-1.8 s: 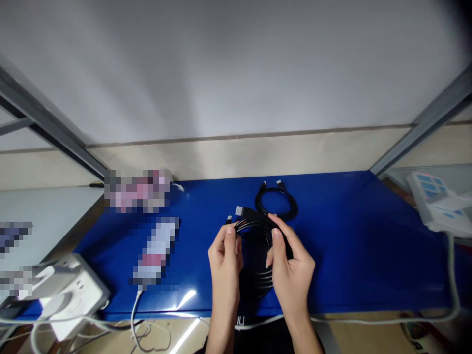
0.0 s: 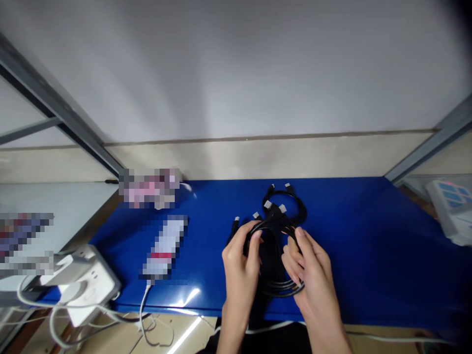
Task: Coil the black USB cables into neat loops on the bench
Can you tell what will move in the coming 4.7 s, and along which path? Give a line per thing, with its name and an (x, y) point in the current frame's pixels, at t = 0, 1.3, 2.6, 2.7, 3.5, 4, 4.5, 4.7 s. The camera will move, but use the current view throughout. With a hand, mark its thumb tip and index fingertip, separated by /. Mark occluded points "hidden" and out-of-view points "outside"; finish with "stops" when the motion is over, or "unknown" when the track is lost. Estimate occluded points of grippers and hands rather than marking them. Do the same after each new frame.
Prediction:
black cable with silver plugs: (271, 256) (261, 250) (265, 256) (265, 256) (255, 245) (258, 241) (272, 238) (278, 222)
left hand: (257, 232)/(261, 225) (236, 223)/(240, 220) unknown
right hand: (300, 227)/(300, 256) (287, 231)/(276, 234) (295, 229)/(284, 231) (290, 229)/(283, 231) (278, 230)/(270, 232) (280, 228)/(279, 219) (294, 230)/(290, 217) (300, 220)/(296, 207)

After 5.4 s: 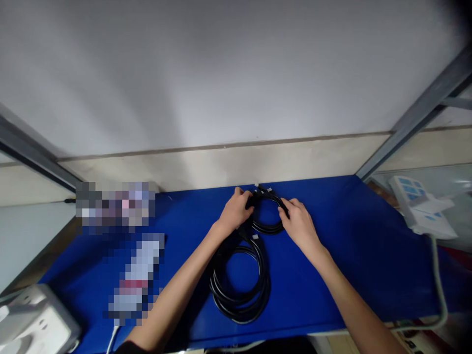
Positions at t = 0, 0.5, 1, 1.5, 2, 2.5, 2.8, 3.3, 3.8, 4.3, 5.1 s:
black cable with silver plugs: (240, 275) (240, 275) (237, 278) (229, 280) (240, 262) (243, 269) (246, 269) (251, 275) (236, 268) (228, 273) (206, 274)
left hand: (251, 208)/(253, 197) (229, 208)/(232, 204) (214, 266)/(216, 259) (212, 266)/(213, 263) (214, 249)/(208, 261) (213, 252)/(221, 269) (225, 258)/(228, 277) (239, 253)/(245, 289) (198, 259)/(214, 267) (182, 270)/(197, 277) (186, 273)/(207, 268)
right hand: (281, 207)/(277, 200) (286, 209)/(285, 202) (258, 264)/(263, 246) (269, 263)/(269, 252) (281, 248)/(261, 241) (265, 246)/(255, 242) (274, 244)/(262, 243) (283, 249)/(273, 253) (275, 247)/(264, 247) (262, 254)/(255, 253) (229, 312)/(224, 270)

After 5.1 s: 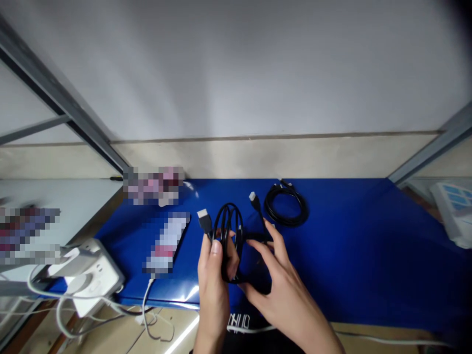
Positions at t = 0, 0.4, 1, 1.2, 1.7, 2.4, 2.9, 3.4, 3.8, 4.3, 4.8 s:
black cable with silver plugs: (231, 243) (257, 236) (278, 234) (273, 235) (269, 242) (267, 261) (263, 256) (260, 251) (258, 255) (256, 252) (257, 251)
left hand: (218, 236)/(233, 239) (240, 239)/(247, 228) (206, 241)/(225, 259) (209, 236)/(223, 256) (205, 240)/(217, 274) (199, 237)/(220, 220) (201, 226)/(219, 224) (187, 230)/(209, 219) (183, 236)/(205, 222) (187, 233)/(205, 220) (192, 236)/(206, 216)
right hand: (247, 283)/(244, 247) (274, 258)/(258, 256) (328, 260)/(310, 273) (333, 263)/(319, 272) (315, 268)/(310, 267) (325, 265)/(316, 220) (305, 237)/(305, 216) (296, 245)/(309, 216) (309, 243)/(312, 222) (326, 238)/(301, 210) (331, 235)/(304, 209)

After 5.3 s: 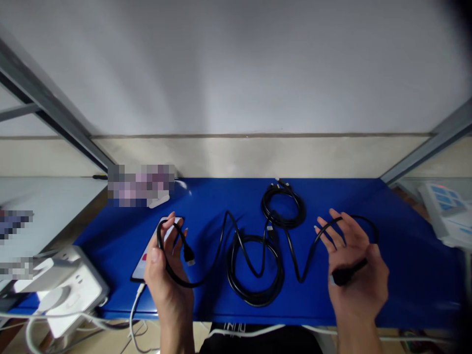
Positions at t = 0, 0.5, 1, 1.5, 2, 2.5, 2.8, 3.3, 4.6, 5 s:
left hand: (157, 245)/(169, 225) (196, 235)/(201, 224) (171, 241)/(181, 225) (175, 238)/(187, 226) (172, 239)/(185, 229) (185, 238)/(201, 226) (205, 237)/(218, 229) (233, 237)/(246, 232) (243, 233)/(248, 226) (241, 233)/(246, 227)
right hand: (377, 242)/(346, 218) (330, 235)/(316, 216) (365, 242)/(334, 219) (355, 237)/(328, 219) (354, 237)/(325, 219) (336, 235)/(309, 217) (311, 236)/(295, 218) (273, 250)/(271, 220) (260, 254)/(265, 221) (280, 249)/(268, 221)

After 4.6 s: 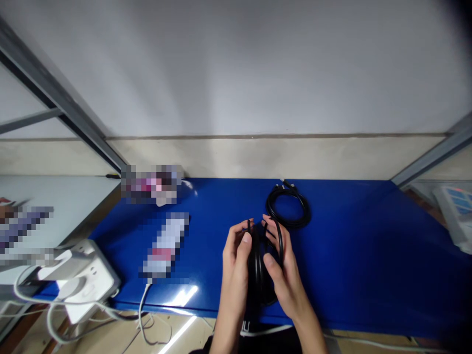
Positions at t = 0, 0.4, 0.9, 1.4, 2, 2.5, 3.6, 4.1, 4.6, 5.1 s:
black cable with silver plugs: (260, 262) (261, 262) (263, 264) (269, 256) (265, 259) (253, 254) (274, 244) (280, 256) (271, 266) (271, 255)
left hand: (247, 231)/(252, 225) (245, 231)/(251, 226) (206, 237)/(218, 227) (169, 232)/(173, 228) (185, 228)/(184, 216) (183, 224)/(184, 214) (175, 225)/(173, 211) (188, 232)/(185, 218) (196, 228)/(198, 216) (176, 225)/(181, 208)
right hand: (264, 252)/(270, 220) (284, 248)/(272, 221) (337, 249)/(305, 222) (405, 250)/(362, 227) (385, 244)/(344, 223) (332, 243)/(308, 217) (415, 244)/(364, 216) (445, 259)/(383, 226) (389, 245)/(350, 221) (423, 254)/(373, 220)

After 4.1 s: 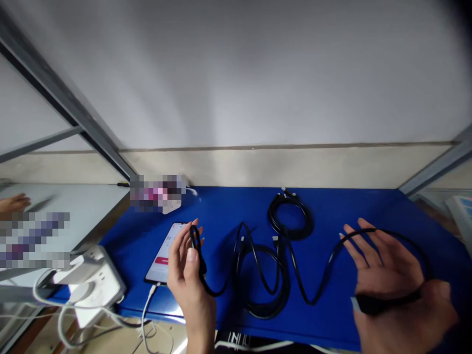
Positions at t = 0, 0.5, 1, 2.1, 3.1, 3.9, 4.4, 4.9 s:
black cable with silver plugs: (277, 267) (268, 277) (268, 266) (275, 257) (273, 259) (274, 266) (278, 272) (260, 278)
left hand: (190, 241)/(188, 227) (197, 238)/(200, 225) (179, 235)/(184, 218) (195, 231)/(201, 214) (188, 234)/(192, 219) (184, 240)/(184, 221) (194, 257)/(208, 225) (251, 268)/(249, 227)
right hand: (446, 276)/(383, 240) (386, 260)/(348, 234) (422, 270)/(372, 233) (420, 267)/(375, 233) (401, 251)/(360, 231) (430, 267)/(383, 241) (376, 287)/(333, 229) (286, 278)/(254, 241)

